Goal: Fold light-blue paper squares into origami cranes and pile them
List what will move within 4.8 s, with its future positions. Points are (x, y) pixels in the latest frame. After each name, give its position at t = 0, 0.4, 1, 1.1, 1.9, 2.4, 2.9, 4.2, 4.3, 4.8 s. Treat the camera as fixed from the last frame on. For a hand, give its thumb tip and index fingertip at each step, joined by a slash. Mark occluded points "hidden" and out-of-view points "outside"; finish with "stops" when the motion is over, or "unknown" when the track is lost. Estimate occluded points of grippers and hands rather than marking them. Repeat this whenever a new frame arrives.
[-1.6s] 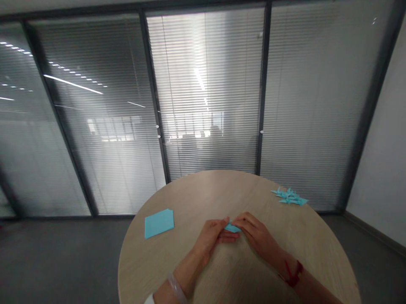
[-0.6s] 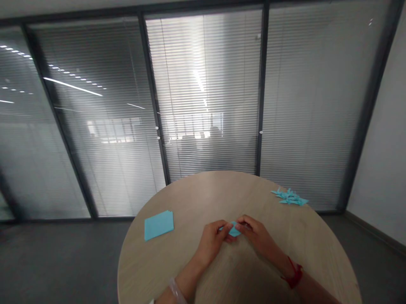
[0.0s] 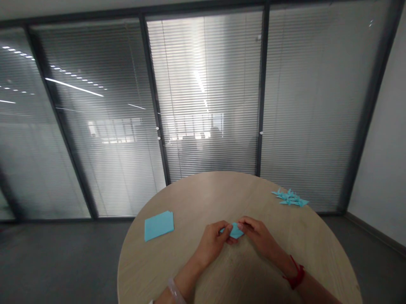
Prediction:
left hand: (235, 225)/(236, 236) (228, 219)/(234, 226) (228, 224)/(229, 221) (229, 226)/(229, 222) (234, 228)/(236, 226) stops
right hand: (237, 224)/(237, 231) (242, 218)/(239, 223) (236, 232)/(230, 231) (235, 235)/(229, 232) (238, 227)/(238, 229) stops

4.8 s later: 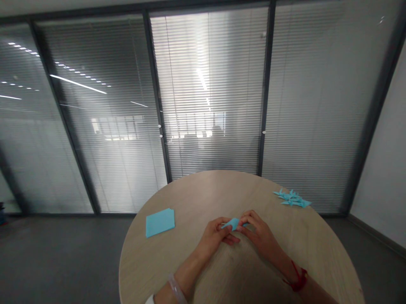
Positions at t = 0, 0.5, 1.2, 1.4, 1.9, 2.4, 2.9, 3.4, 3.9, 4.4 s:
right hand: (239, 226)/(239, 229) (240, 225)/(240, 227) (241, 226)/(241, 229) (241, 227)/(241, 229) (241, 220)/(243, 213) (236, 227)/(239, 216) (238, 228)/(240, 212) (239, 225)/(240, 206) (239, 222)/(236, 219) (238, 223)/(236, 224)

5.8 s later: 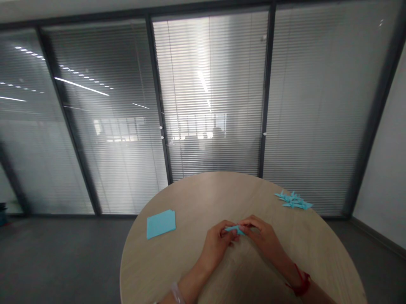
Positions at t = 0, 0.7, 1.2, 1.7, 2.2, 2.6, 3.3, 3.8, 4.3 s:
left hand: (237, 231)/(239, 229) (238, 230)/(238, 235) (233, 223)/(237, 230) (236, 225)/(237, 227) stops

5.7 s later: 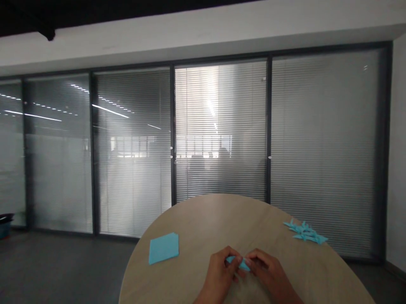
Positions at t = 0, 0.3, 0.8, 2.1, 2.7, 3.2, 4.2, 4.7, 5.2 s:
left hand: (243, 256)/(243, 264) (241, 252)/(243, 259) (245, 261)/(238, 250) (245, 266)/(246, 260) (244, 271)/(246, 257) (241, 264)/(245, 252) (243, 262)/(241, 263) (243, 261)/(242, 265) (242, 257)/(242, 262)
right hand: (245, 260)/(246, 269) (247, 257)/(248, 265) (245, 261)/(246, 268) (247, 265)/(246, 266) (248, 268)/(243, 269) (246, 269)/(241, 270) (243, 266)/(244, 267) (244, 266)/(246, 267) (245, 259)/(245, 263)

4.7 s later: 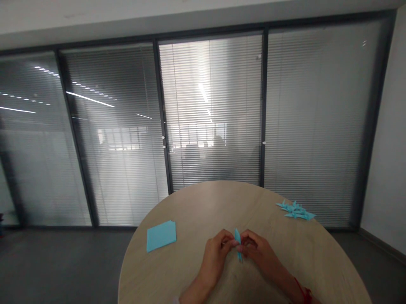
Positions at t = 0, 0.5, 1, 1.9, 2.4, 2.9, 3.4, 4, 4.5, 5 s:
left hand: (237, 242)/(236, 246) (236, 239)/(236, 243) (237, 237)/(236, 242) (241, 248)/(239, 244) (235, 245)/(236, 243) (236, 242)/(239, 242) (238, 245)/(243, 241) (239, 249)/(241, 248) (239, 246)/(243, 247) (242, 248)/(245, 252)
right hand: (237, 247)/(239, 247) (239, 240)/(239, 244) (241, 240)/(243, 241) (240, 245)/(242, 243) (241, 242)/(243, 244) (239, 242)/(239, 244) (239, 240)/(242, 246) (239, 239)/(240, 244) (240, 241)/(241, 242) (240, 243)/(243, 247)

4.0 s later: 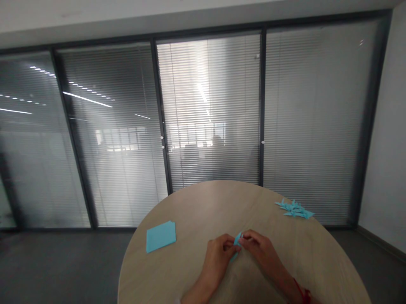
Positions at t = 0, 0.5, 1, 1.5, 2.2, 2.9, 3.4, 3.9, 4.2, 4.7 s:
partly folded light-blue paper crane: (237, 242) (239, 242) (240, 243) (237, 250) (233, 252) (238, 247) (237, 243) (235, 239) (238, 246) (239, 255)
left hand: (239, 248)/(241, 248) (239, 245)/(242, 247) (242, 247)/(245, 252) (240, 243)/(240, 251) (237, 238)/(235, 247) (238, 240)/(235, 242) (232, 232)/(233, 240) (237, 238)/(236, 241) stops
right hand: (239, 239)/(240, 244) (240, 240)/(241, 241) (240, 242)/(242, 246) (244, 238)/(238, 233) (236, 254)/(235, 255) (238, 242)/(239, 246) (237, 241)/(240, 244) (235, 244)/(237, 242) (233, 248)/(238, 263) (232, 253)/(235, 266)

